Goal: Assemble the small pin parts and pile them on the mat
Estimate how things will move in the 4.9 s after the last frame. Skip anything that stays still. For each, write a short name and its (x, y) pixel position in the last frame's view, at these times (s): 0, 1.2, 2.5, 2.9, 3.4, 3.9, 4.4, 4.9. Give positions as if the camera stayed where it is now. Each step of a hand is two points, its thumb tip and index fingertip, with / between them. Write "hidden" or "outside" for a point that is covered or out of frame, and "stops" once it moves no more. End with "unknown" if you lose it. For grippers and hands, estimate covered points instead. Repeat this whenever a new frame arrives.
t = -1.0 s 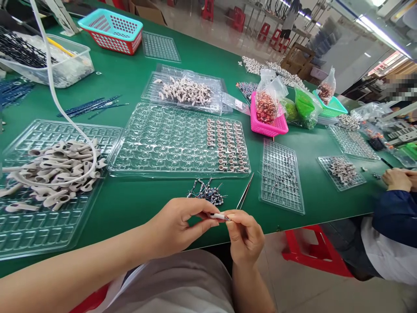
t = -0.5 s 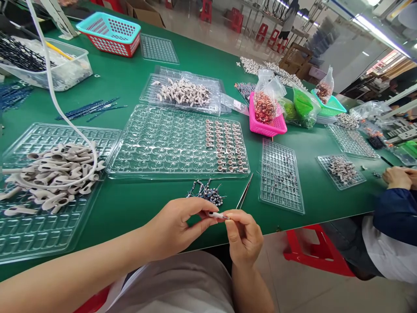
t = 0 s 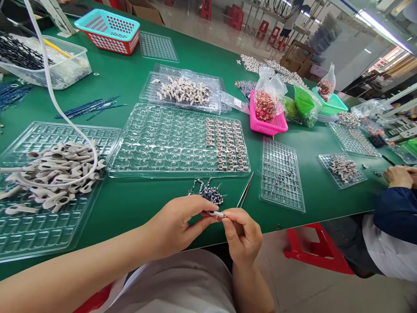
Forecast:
white earbud shell: (217, 214) (217, 215) (218, 211) (220, 208) (88, 179) hidden hidden hidden
left hand: (211, 217)/(219, 214) (212, 218)/(219, 215) (215, 218)/(222, 209) (213, 212)/(219, 208) (70, 184)/(93, 177) (201, 149)/(201, 147) (213, 144)/(210, 148) (209, 195)/(211, 194)
right hand: (225, 221)/(225, 217) (223, 222)/(223, 219) (225, 217)/(224, 213) (227, 213)/(225, 212) (222, 219)/(221, 212) (222, 218)/(218, 217) (238, 215)/(235, 211) (221, 203)/(220, 206)

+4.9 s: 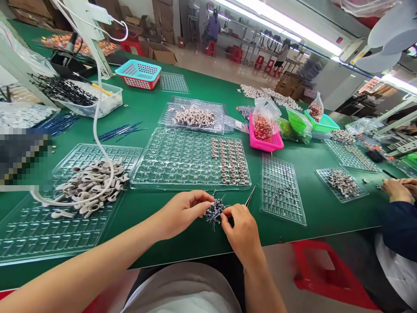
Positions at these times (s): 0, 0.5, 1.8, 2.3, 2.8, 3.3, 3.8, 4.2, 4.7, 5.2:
white earbud shell: hidden hidden hidden hidden (199, 209) (209, 205) (213, 210) stops
small dark pin part: hidden (230, 216) (216, 220) (220, 220) (229, 219) (233, 216) (228, 218) stops
left hand: (214, 204)/(216, 204) (202, 205)/(209, 208) (220, 214)/(210, 223) (219, 215)/(211, 219) (216, 211)/(209, 218) (214, 207)/(218, 210) (213, 212)/(222, 209) (213, 213)/(223, 210) (214, 214)/(222, 205) (215, 214)/(214, 213)
right hand: (225, 214)/(223, 217) (232, 217)/(231, 223) (221, 226)/(219, 226) (226, 225)/(225, 226) (232, 223)/(231, 226) (235, 221)/(234, 223) (231, 223)/(228, 224) (231, 222)/(228, 223) (230, 223)/(228, 223) (228, 224)/(227, 224)

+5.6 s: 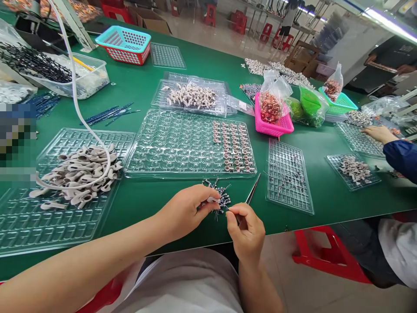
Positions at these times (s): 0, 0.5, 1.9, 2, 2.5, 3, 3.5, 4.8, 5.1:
white earbud shell: (212, 200) (215, 204) (221, 209) (221, 208) (222, 210) (222, 211) (222, 213) (205, 199) (65, 171)
left hand: (216, 203)/(218, 201) (216, 207)/(221, 203) (218, 210)/(225, 207) (218, 210)/(226, 207) (219, 212)/(227, 208) (219, 213)/(229, 210) (219, 214)/(228, 212) (197, 199)/(198, 201) (76, 168)/(82, 172)

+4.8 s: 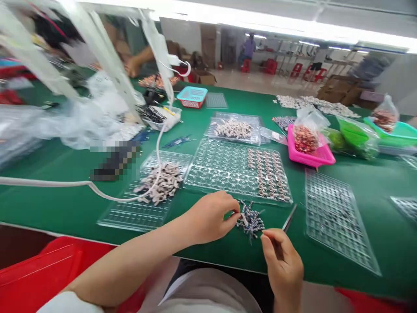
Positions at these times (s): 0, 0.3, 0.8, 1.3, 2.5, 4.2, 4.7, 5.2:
white earbud shell: (242, 216) (158, 177) hidden hidden hidden hidden hidden hidden
white earbud shell: (251, 167) (251, 167) (251, 167) (250, 165) hidden hidden hidden (245, 208)
small dark pin part: hidden hidden hidden hidden (266, 232) (252, 231) (255, 233) (267, 230)
left hand: (235, 214)/(235, 217) (164, 176)/(163, 180) (217, 173)/(218, 170) (254, 165)/(251, 162) (244, 213)/(251, 213) unknown
right hand: (263, 237)/(261, 236) (263, 238)/(259, 237) (264, 239)/(258, 241) (265, 240)/(261, 242) (274, 235)/(271, 240) (255, 237)/(255, 237) (256, 237)/(258, 241) (269, 236)/(267, 235)

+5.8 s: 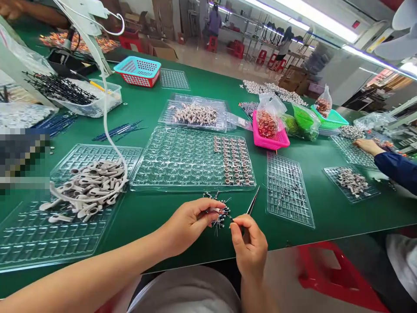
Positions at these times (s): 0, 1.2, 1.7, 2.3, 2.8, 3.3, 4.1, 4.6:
white earbud shell: (214, 210) (218, 219) (221, 222) (223, 224) (223, 226) (220, 221) hidden hidden
left hand: (219, 215)/(225, 209) (218, 221)/(225, 219) (220, 226)/(227, 221) (223, 228)/(230, 224) (224, 228)/(229, 226) (223, 223)/(226, 221) (138, 190)/(141, 182) (220, 149)/(218, 144)

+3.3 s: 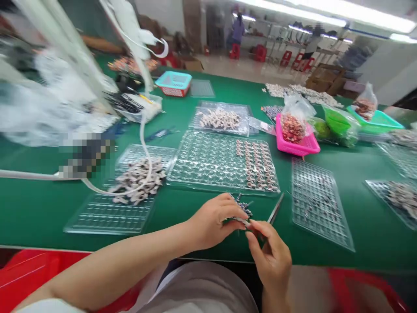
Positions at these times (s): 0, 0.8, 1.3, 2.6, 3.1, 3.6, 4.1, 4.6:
left hand: (246, 224)/(249, 222) (173, 184)/(175, 177) (242, 152)/(240, 148) (228, 207)/(234, 209) (240, 228)/(238, 231) (245, 222)/(236, 227) (245, 225)/(235, 227) (247, 229)/(237, 231)
right hand: (251, 235)/(251, 226) (252, 233)/(247, 227) (253, 233)/(248, 229) (248, 233)/(245, 235) (248, 234)/(245, 234) (248, 232)/(246, 229) (251, 231)/(248, 230) (252, 232)/(249, 232)

